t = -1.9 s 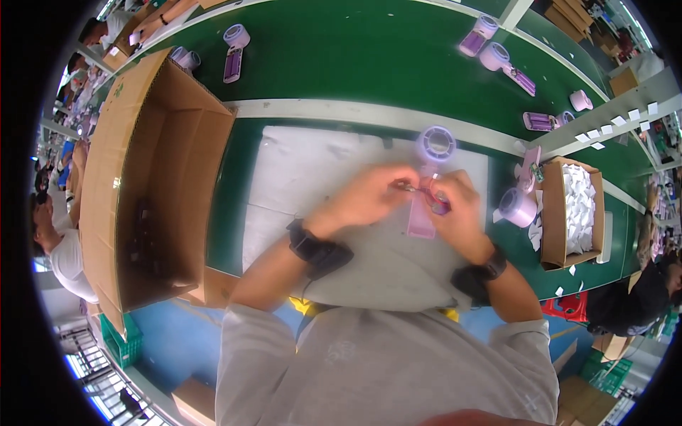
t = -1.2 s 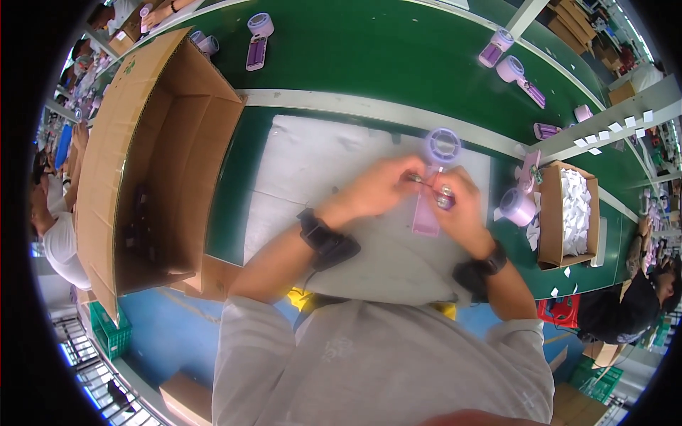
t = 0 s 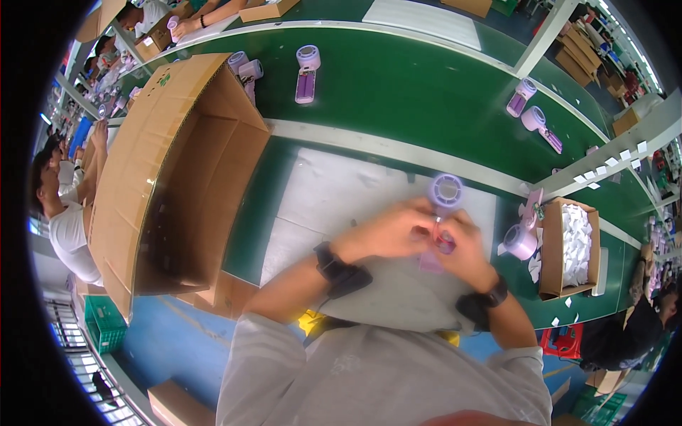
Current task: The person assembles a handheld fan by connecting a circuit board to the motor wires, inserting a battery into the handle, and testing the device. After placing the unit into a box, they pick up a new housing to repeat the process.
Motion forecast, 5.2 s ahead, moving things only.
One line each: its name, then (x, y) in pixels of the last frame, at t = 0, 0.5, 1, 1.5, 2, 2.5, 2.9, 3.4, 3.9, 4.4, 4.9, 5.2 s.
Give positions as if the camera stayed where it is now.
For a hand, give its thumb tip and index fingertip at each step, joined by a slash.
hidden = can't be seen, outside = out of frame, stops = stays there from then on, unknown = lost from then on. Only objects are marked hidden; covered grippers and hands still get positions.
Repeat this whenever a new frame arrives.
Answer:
small wired circuit board: (422, 231) (414, 219) (411, 220) (412, 221) (412, 217) (403, 219) (402, 217) (404, 221) (403, 217) (405, 217) (408, 214) (415, 213)
left hand: (426, 239)/(437, 235) (421, 231)/(428, 223) (417, 231)/(423, 221) (423, 232)/(429, 224) (421, 226)/(422, 226) (405, 231)/(410, 222) (400, 231)/(412, 216) (401, 232)/(409, 218) (400, 229)/(408, 213) (402, 230)/(407, 211) (404, 228)/(411, 210) (403, 226)/(420, 207)
right hand: (435, 240)/(439, 232) (430, 236)/(443, 226) (425, 239)/(435, 236) (431, 232)/(435, 230) (434, 234)/(436, 231) (423, 232)/(422, 223) (417, 237)/(415, 228) (419, 238)/(416, 230) (420, 234)/(420, 228) (421, 229)/(422, 225) (423, 230)/(425, 226) (420, 235)/(421, 228)

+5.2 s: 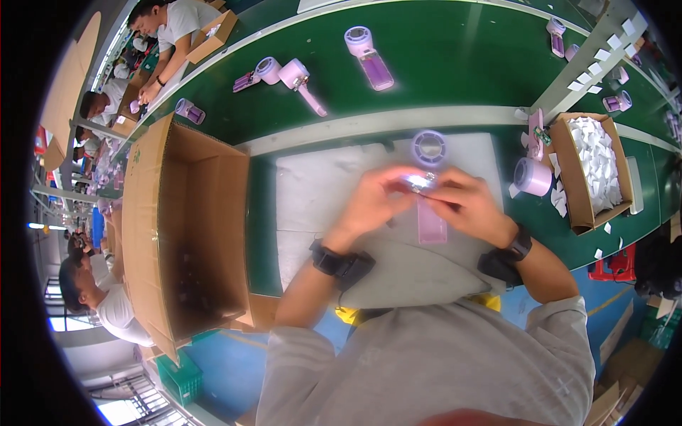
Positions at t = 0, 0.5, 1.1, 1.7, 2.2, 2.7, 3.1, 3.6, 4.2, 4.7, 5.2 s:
purple battery pack: (452, 203) (453, 199) (457, 197) (461, 200) (465, 197) (470, 199) (469, 203) stops
small wired circuit board: (419, 182) (429, 186) (433, 184) (437, 189) (440, 188) (442, 194) stops
left hand: (413, 198)/(423, 174) (417, 201)/(432, 178) (418, 200)/(429, 181) (421, 204)/(432, 189) (428, 206)/(435, 178) (430, 211)/(439, 182) (432, 211)/(439, 184) (436, 211)/(441, 184) (438, 212)/(444, 184) (435, 196)/(442, 185) (433, 197)/(441, 190)
right hand: (431, 203)/(429, 196) (435, 198)/(434, 179) (436, 197)/(433, 173) (439, 202)/(437, 178) (440, 194)/(443, 182) (447, 200)/(449, 190) (449, 200)/(451, 190) (451, 202)/(454, 195) (452, 199)/(453, 193) (449, 199)/(451, 191) (450, 198)/(448, 185)

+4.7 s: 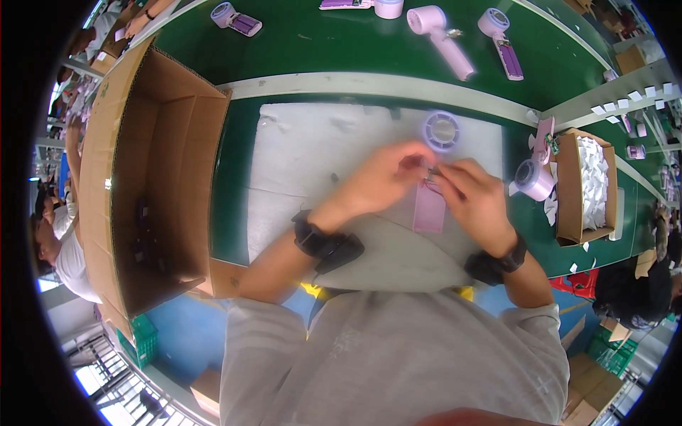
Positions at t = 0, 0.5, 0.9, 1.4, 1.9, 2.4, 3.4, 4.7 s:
lilac handheld fan housing: (434, 174) (433, 174) (432, 176) (424, 166) (422, 161) (420, 163) (418, 160) (409, 157)
purple battery pack: (457, 191) (457, 190) (456, 187) (455, 182) (458, 183) (458, 183) (443, 182) (430, 176)
small wired circuit board: (432, 171) (431, 172) (429, 168) (428, 163) (426, 158) (425, 159) (413, 159) (398, 152)
lilac handheld fan housing: (441, 39) (441, 39) (441, 39) (441, 39) (483, 50) (520, 138) stops
left hand: (425, 173)/(433, 163) (422, 174)/(432, 168) (417, 177)/(436, 173) (413, 168)/(432, 163) (412, 168)/(437, 155) (414, 168)/(436, 156) (401, 169)/(422, 155) (388, 163)/(406, 148)
right hand: (439, 179)/(443, 172) (439, 178)/(441, 165) (436, 180)/(447, 178) (437, 177)/(444, 166) (497, 78)/(503, 58) (529, 162)/(532, 159) (454, 197)/(456, 185) (444, 194)/(446, 187)

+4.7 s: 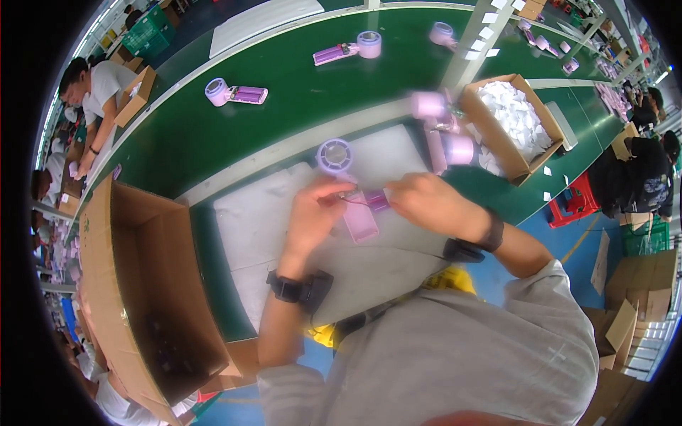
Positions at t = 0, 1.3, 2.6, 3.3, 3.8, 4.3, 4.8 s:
lilac handheld fan housing: (350, 193) (359, 189) (364, 192) stops
purple battery pack: (382, 199) (399, 204) (384, 221) (375, 221) stops
left hand: (342, 207)/(351, 187) (353, 205)/(362, 184) (363, 201)/(368, 182) (355, 201)/(368, 183) (352, 204)/(368, 183) (369, 214)/(373, 185) (372, 220)/(372, 188)
right hand: (401, 208)/(399, 200) (401, 216)/(390, 197) (403, 245)/(375, 200) (391, 243)/(372, 204) (394, 240)/(382, 215) (396, 239)/(388, 213) (375, 217)/(367, 194)

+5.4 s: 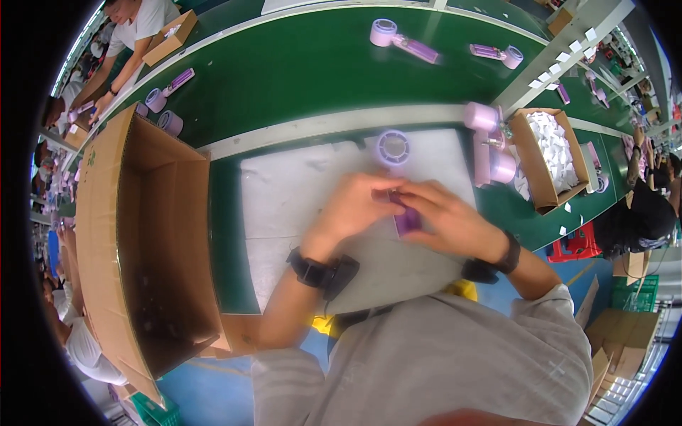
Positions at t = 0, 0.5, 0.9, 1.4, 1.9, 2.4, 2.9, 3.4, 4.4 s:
lilac handheld fan housing: (400, 184) (428, 65) stops
purple battery pack: (406, 216) (433, 80) stops
lilac handheld fan housing: (595, 169) (595, 169) (586, 157) (592, 168) (627, 180) (402, 197) (384, 202) (389, 202) (392, 184)
lilac handheld fan housing: (170, 124) (170, 124) (170, 124) (170, 124) (170, 124) (170, 124) (170, 124) (170, 124) (268, 87)
left hand: (400, 209)/(407, 180) (343, 165)/(343, 154) (321, 161)/(321, 155) (317, 160)/(318, 157) (363, 159)/(363, 155) (358, 148)/(355, 144) (392, 191)/(377, 147) (404, 184)/(391, 145) (407, 158)/(400, 126)
right hand: (409, 228)/(403, 200) (413, 139)/(416, 112) (592, 164)/(599, 159) (591, 181)/(602, 180) (665, 192)/(668, 168) (400, 176)/(402, 141) (392, 194)/(388, 154) (432, 197)/(403, 157) (301, 87)/(291, 62)

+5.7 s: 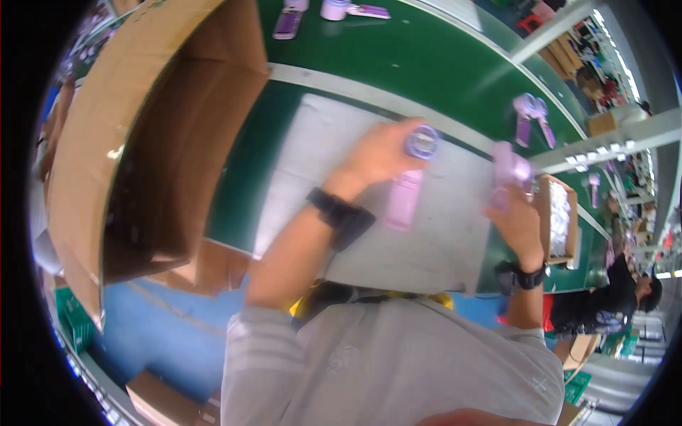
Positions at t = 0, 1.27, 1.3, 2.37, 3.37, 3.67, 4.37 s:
lilac handheld fan housing: (503, 179) (504, 194) stops
purple battery pack: hidden hidden hidden hidden (432, 197) (435, 180) (436, 208)
left hand: (418, 162)/(421, 124) (138, 143)/(140, 149) (137, 146)/(140, 151) (138, 173)/(130, 174) (417, 194)/(429, 176) (370, 192)/(381, 167) (395, 207)/(405, 188)
right hand: (494, 207)/(504, 187) (416, 190)/(418, 187) (415, 191)/(417, 187) (409, 197)/(413, 195) (416, 193)/(422, 176) (416, 183)/(421, 172) (421, 200)/(433, 188)

